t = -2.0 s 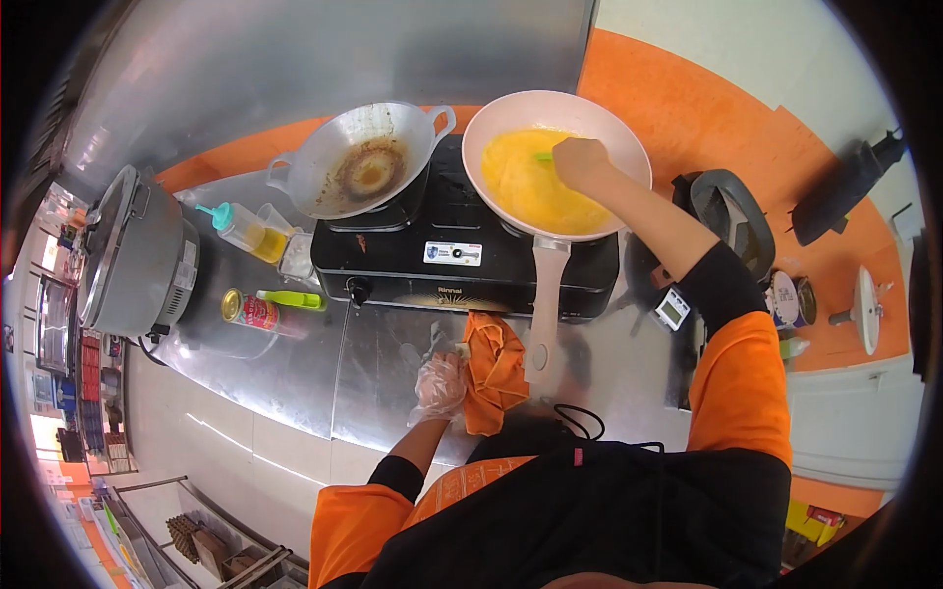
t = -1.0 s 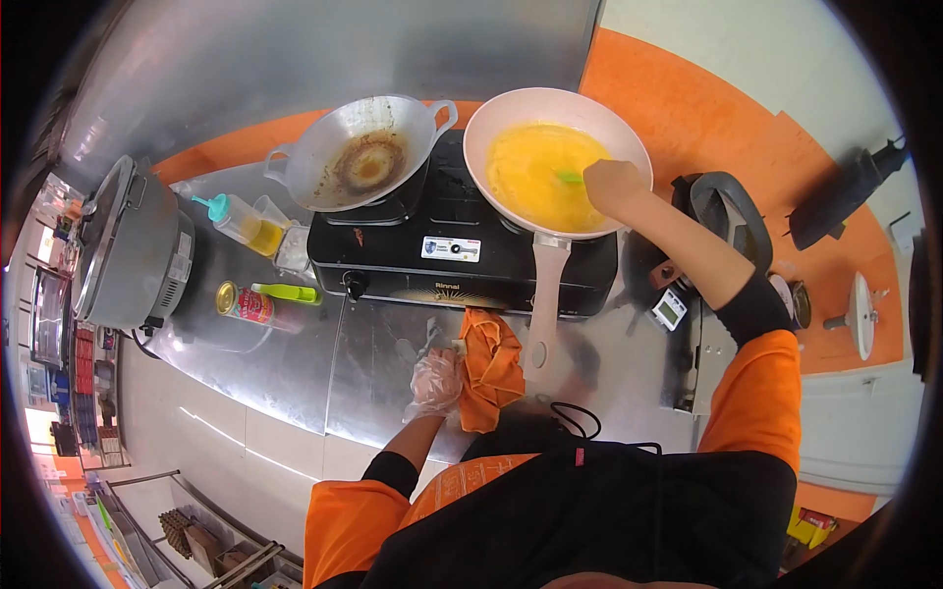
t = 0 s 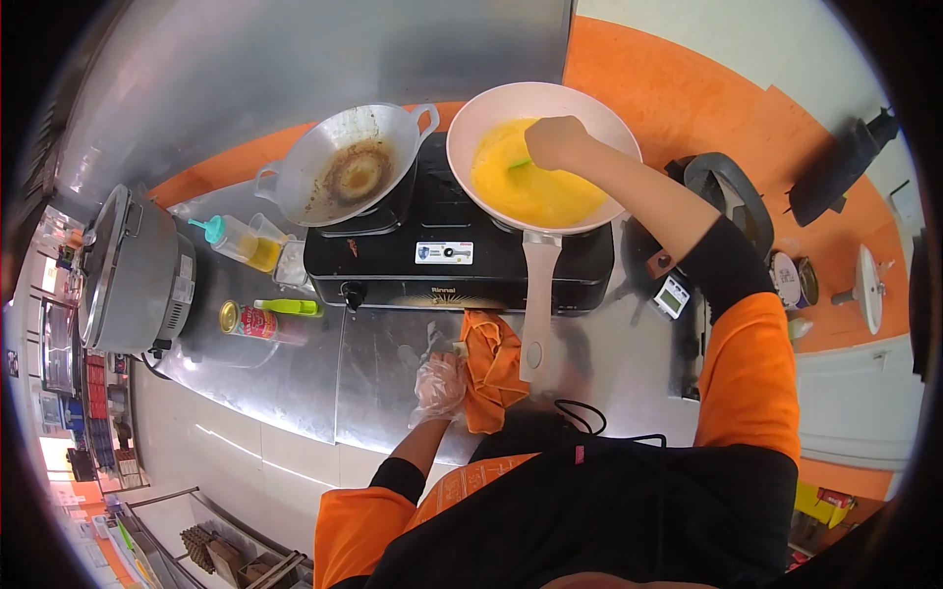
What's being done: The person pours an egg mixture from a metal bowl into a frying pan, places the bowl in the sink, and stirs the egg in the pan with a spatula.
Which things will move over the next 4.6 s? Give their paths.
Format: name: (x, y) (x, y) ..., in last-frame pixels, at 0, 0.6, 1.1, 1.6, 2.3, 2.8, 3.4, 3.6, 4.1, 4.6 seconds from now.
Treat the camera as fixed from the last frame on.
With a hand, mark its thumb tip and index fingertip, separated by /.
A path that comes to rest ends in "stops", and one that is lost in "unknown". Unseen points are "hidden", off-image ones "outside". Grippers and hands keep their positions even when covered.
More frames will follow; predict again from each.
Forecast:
green silicone spatula: (523, 163) (574, 175) (495, 156) (578, 112) (523, 117) (605, 135) (607, 163) (621, 145) (626, 170) (606, 198)
right hand: (546, 156)/(547, 154) (606, 165)/(607, 166) (521, 158)/(528, 160) (606, 114)/(608, 116) (552, 108)/(551, 110) (613, 106)/(616, 112) (624, 124)/(627, 129) (629, 120)/(630, 121) (637, 142)/(638, 134) (633, 178)/(636, 173)

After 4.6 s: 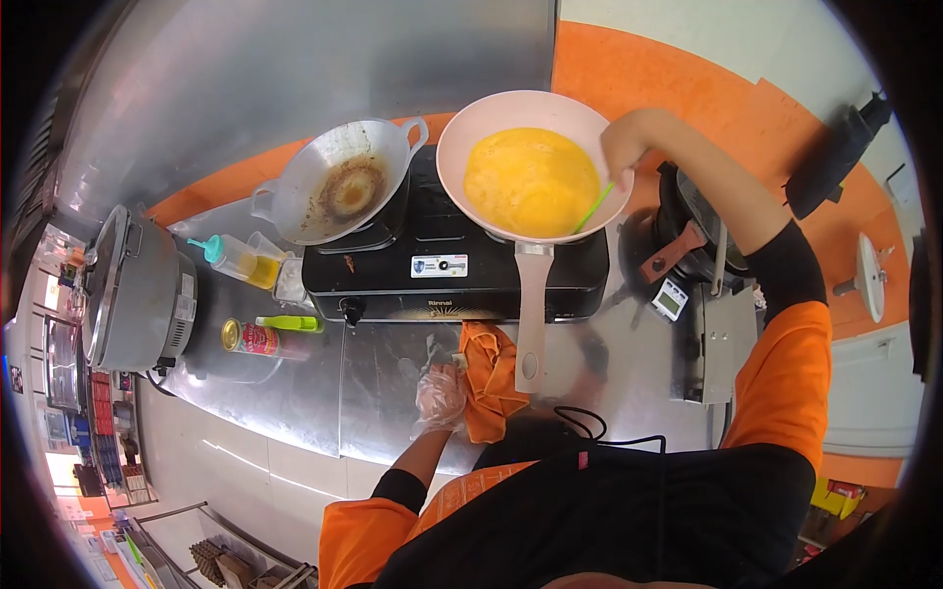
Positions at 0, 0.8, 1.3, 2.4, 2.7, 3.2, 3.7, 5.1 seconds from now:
green silicone spatula: (597, 205) (544, 126) (537, 215) (535, 216) (492, 172) (578, 187) (520, 175) (507, 131)
right hand: (623, 183)/(625, 177) (570, 124)/(577, 126) (560, 202)/(556, 204) (552, 204)/(549, 208) (512, 157)/(511, 160) (592, 175)/(595, 177) (552, 161)/(555, 163) (543, 132)/(529, 128)

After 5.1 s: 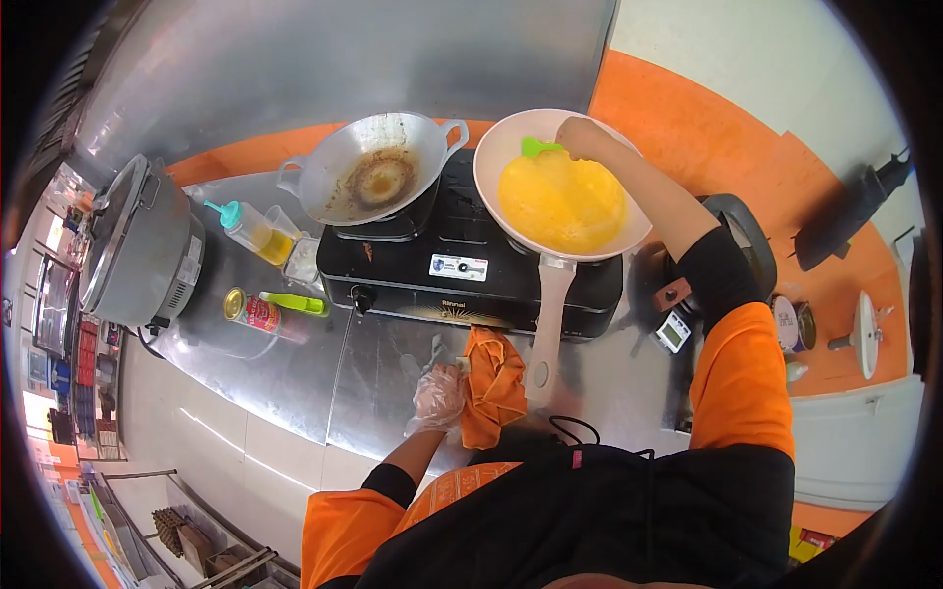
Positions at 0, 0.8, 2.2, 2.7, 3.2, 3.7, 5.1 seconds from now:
green silicone spatula: (544, 147) (636, 182) (638, 180) (632, 201) (545, 210) (558, 149) (625, 214)
right hand: (578, 154)/(565, 147) (665, 176)/(667, 180) (653, 151)/(649, 153) (657, 173)/(645, 178) (581, 191)/(575, 200) (579, 153)/(576, 152) (656, 187)/(648, 191)

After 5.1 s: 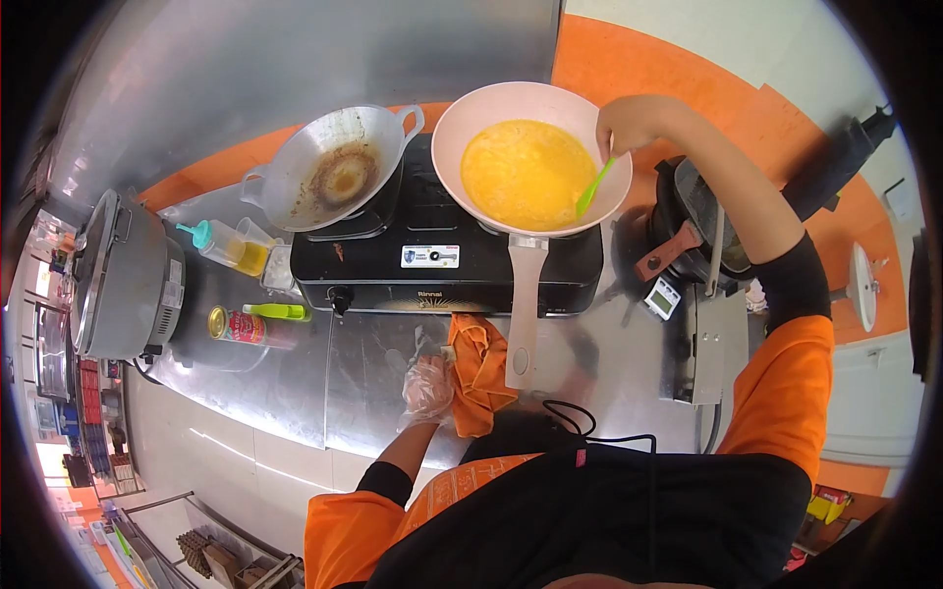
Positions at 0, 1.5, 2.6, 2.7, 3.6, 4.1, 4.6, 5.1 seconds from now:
green silicone spatula: (595, 183) (526, 204) (538, 200) (521, 183) (518, 197) (527, 115) (572, 121) (509, 102)
left hand: (450, 367)/(441, 363) (450, 368)/(441, 362) (447, 369)/(440, 363) (448, 368)/(440, 364) (443, 370)/(439, 364) (448, 369)/(440, 362) (438, 357)/(432, 357) (516, 301)/(524, 301)
right hand: (626, 152)/(618, 157) (549, 186)/(545, 184) (562, 178)/(562, 181) (546, 168)/(547, 169) (536, 170)/(545, 175) (556, 111)/(555, 113) (598, 122)/(597, 124) (551, 96)/(545, 99)

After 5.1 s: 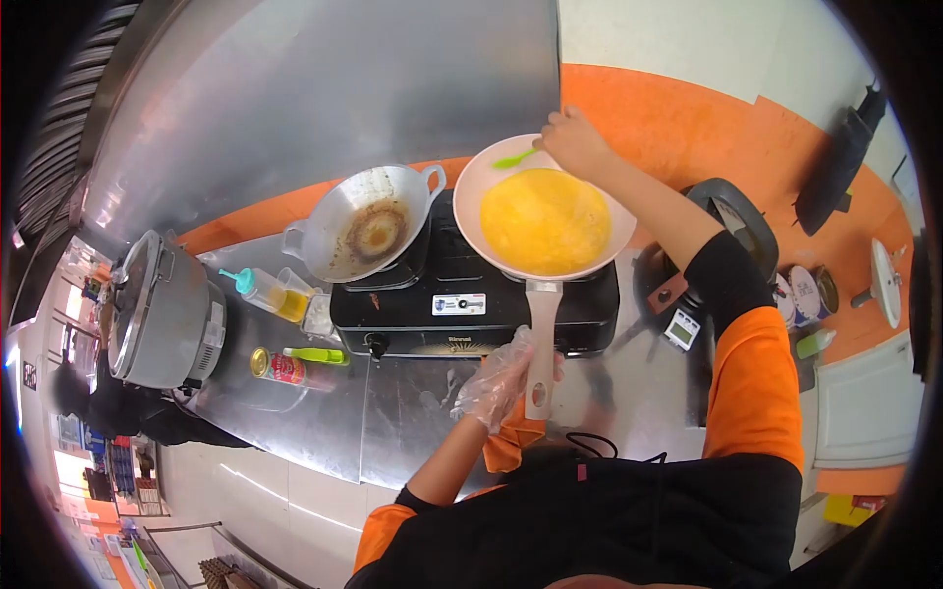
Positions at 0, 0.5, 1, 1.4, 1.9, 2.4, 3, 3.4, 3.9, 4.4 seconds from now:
green silicone spatula: (519, 158) (602, 178) (607, 177) (605, 198) (561, 232) (504, 227) (566, 177) (593, 252) (505, 210) (552, 225)
left hand: (533, 341)/(542, 340) (553, 355)/(559, 345) (553, 355)/(559, 348) (554, 356)/(559, 350) (553, 356)/(559, 351) (560, 351)/(563, 355) (561, 352)/(565, 356) (561, 346)/(567, 355) stops
right hand: (555, 148)/(551, 152) (618, 150)/(622, 157) (616, 153)/(620, 156) (620, 168)/(621, 167) (591, 214)/(594, 207) (532, 218)/(540, 223) (589, 174)/(591, 174) (614, 226)/(610, 230) (518, 202)/(521, 202) (582, 210)/(575, 210)

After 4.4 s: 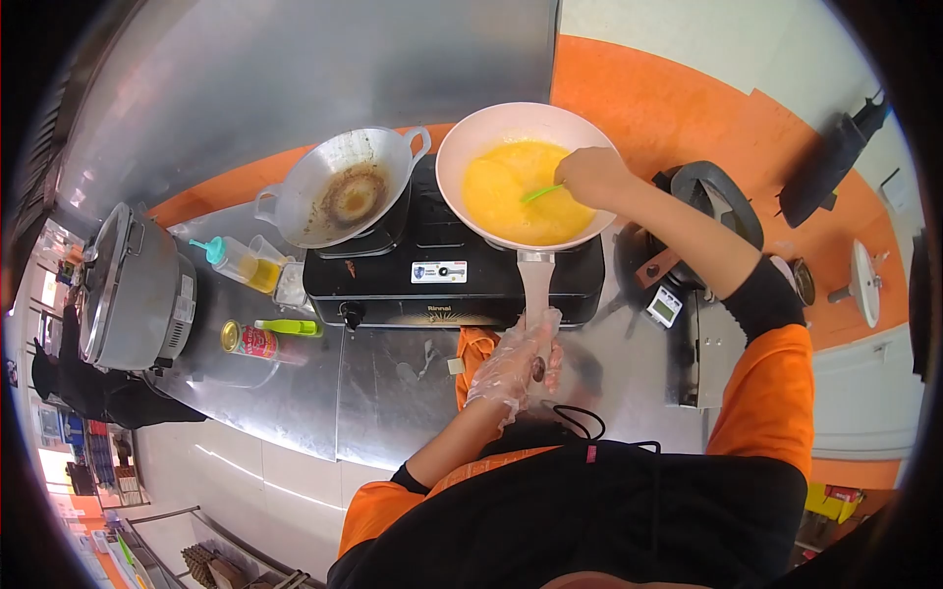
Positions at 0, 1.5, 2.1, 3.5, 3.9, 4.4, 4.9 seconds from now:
green silicone spatula: (542, 193) (583, 131) (589, 153) (591, 191) (573, 208) (526, 215) (525, 137)
right hand: (575, 179)/(566, 179) (608, 124)/(608, 126) (620, 135)/(619, 138) (605, 153)/(605, 149) (595, 177)/(598, 172) (552, 200)/(564, 204) (551, 146)/(553, 142)

